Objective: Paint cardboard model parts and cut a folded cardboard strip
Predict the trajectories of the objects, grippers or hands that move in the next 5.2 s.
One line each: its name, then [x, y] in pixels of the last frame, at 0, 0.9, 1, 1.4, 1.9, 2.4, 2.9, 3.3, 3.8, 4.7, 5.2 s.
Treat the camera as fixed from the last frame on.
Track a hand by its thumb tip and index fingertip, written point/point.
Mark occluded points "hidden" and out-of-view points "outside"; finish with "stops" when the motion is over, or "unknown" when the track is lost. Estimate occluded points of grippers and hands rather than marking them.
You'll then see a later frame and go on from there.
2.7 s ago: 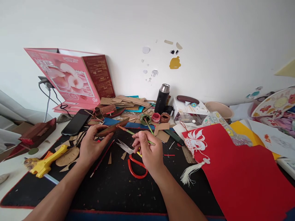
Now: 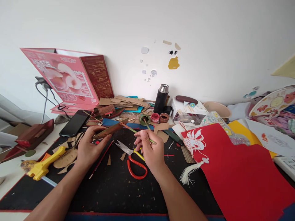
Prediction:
brown cardboard boat hull: [112, 128] [112, 129] [111, 129] [112, 129] [111, 129] [111, 129] [111, 129] [111, 128] [110, 128] [118, 128] [130, 133]
light green paintbrush with brown tip: [138, 133] [131, 138] [131, 138] [128, 142] [129, 140] [132, 138] [131, 138] [133, 138] [134, 137] [143, 132] [144, 133]
left hand: [109, 134]/[106, 129] [110, 133]/[106, 128] [110, 133]/[107, 129] [110, 134]/[108, 129] [110, 133]/[107, 130] [109, 133]/[106, 129] [109, 133]/[106, 129] [109, 133]/[105, 128] [109, 133]/[105, 129] [116, 136]/[118, 133] [107, 140]/[121, 133]
right hand: [143, 130]/[135, 138] [137, 135]/[129, 144] [136, 136]/[128, 144] [133, 140]/[125, 148] [134, 138]/[126, 146] [138, 134]/[129, 143] [137, 135]/[129, 145] [138, 134]/[130, 143] [138, 134]/[130, 143] [149, 127]/[140, 134] [149, 127]/[140, 134]

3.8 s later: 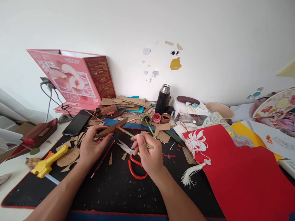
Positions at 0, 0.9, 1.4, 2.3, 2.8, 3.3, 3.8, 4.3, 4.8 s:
brown cardboard boat hull: [112, 128] [119, 128] [131, 133] [132, 134] [132, 132] [133, 131] [131, 128] [121, 122] [121, 121]
light green paintbrush with brown tip: [135, 137] [144, 132] [145, 133] [150, 130] stops
left hand: [110, 132]/[107, 129] [117, 135]/[120, 133] [109, 139]/[122, 133] [122, 129]/[135, 126] unknown
right hand: [139, 134]/[131, 143] [150, 127]/[141, 134] [150, 127]/[141, 134] [158, 123]/[147, 131] stops

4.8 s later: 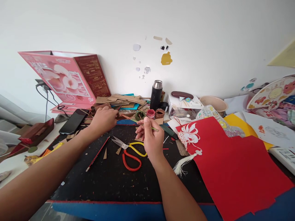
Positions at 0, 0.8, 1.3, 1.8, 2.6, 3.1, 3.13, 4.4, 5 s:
brown cardboard boat hull: [115, 118] [120, 123] [118, 121] stops
light green paintbrush with brown tip: [140, 123] [139, 124] [138, 123] [142, 119] [169, 111] [175, 108] [175, 108] hidden hidden
left hand: [115, 116]/[115, 117] [117, 126]/[118, 125] [111, 111]/[110, 120] [106, 118]/[111, 122] [114, 121]/[117, 119] [114, 121]/[116, 119] [114, 120]/[116, 119] [115, 120]/[117, 117] [115, 120]/[117, 116]
right hand: [146, 116]/[138, 125] [145, 117]/[136, 125] [145, 117]/[137, 125] [146, 109]/[141, 119] [170, 101]/[168, 110] [170, 102]/[171, 109] [170, 103]/[171, 109] [153, 137]/[154, 140] [152, 136]/[153, 139]

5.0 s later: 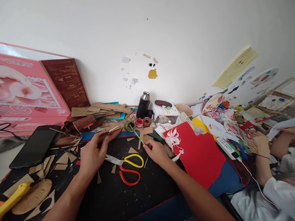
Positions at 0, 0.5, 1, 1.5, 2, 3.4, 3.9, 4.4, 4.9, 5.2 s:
bright green paintbrush with green tip: [138, 136] [139, 130] [135, 123] [140, 125] [142, 125] [134, 124] stops
left hand: [108, 137]/[108, 132] [107, 137]/[108, 132] [106, 137]/[106, 132] [107, 137]/[107, 132] [107, 137]/[107, 132] [108, 138]/[111, 138] [113, 140]/[116, 139] [115, 141]/[117, 139] [115, 142]/[118, 140] [113, 141]/[118, 137]
right hand: [145, 145]/[145, 147] [147, 134]/[148, 138] [135, 126]/[141, 131] [143, 127]/[150, 133] [143, 126]/[148, 133] [133, 130]/[136, 136] [124, 135]/[123, 133] [126, 132]/[125, 129] [125, 134]/[124, 132] [130, 136]/[128, 138]

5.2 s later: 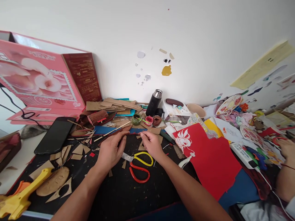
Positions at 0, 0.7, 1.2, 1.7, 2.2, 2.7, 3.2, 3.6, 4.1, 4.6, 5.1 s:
left hand: [126, 137]/[129, 134] [136, 141]/[137, 140] [137, 143]/[138, 143] [131, 141]/[132, 140] [130, 141]/[132, 141] [133, 141]/[133, 141] [137, 142]/[137, 141] [140, 144]/[139, 143] [131, 139]/[129, 137] [131, 140]/[129, 144] [129, 136]/[125, 147]
right hand: [141, 133]/[138, 135] [149, 138]/[148, 147] [150, 138]/[148, 147] [144, 148]/[141, 157] [149, 145]/[145, 155] [147, 147]/[148, 156] [148, 143]/[145, 150] [150, 140]/[148, 147] [150, 139]/[148, 147] [145, 142]/[147, 151] [145, 142]/[145, 150]

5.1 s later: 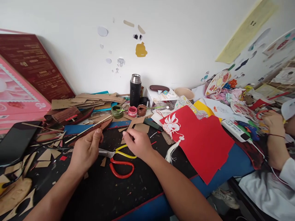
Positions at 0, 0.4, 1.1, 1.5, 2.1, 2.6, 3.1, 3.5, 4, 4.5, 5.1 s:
scissors with red and yellow handles: [115, 157] [115, 157] [115, 157] [115, 157] [115, 157] [115, 157] [115, 157] [115, 157] [117, 147] stops
left hand: [100, 129]/[99, 143] [106, 133]/[110, 131] [107, 133]/[109, 133] [109, 134]/[110, 135] [109, 134]/[112, 129] [96, 129]/[97, 135] [118, 154]/[120, 150] [122, 151]/[123, 146] [120, 144]/[124, 138] [118, 143]/[122, 138] [117, 140]/[121, 137]
right hand: [124, 133]/[126, 142] [123, 134]/[125, 142] [122, 135]/[123, 142] [125, 128]/[125, 135] [133, 124]/[132, 132] [136, 121]/[134, 128] [132, 125]/[133, 133] [128, 130]/[130, 137] [127, 132]/[128, 138] [120, 142]/[120, 140] [122, 147]/[119, 140]

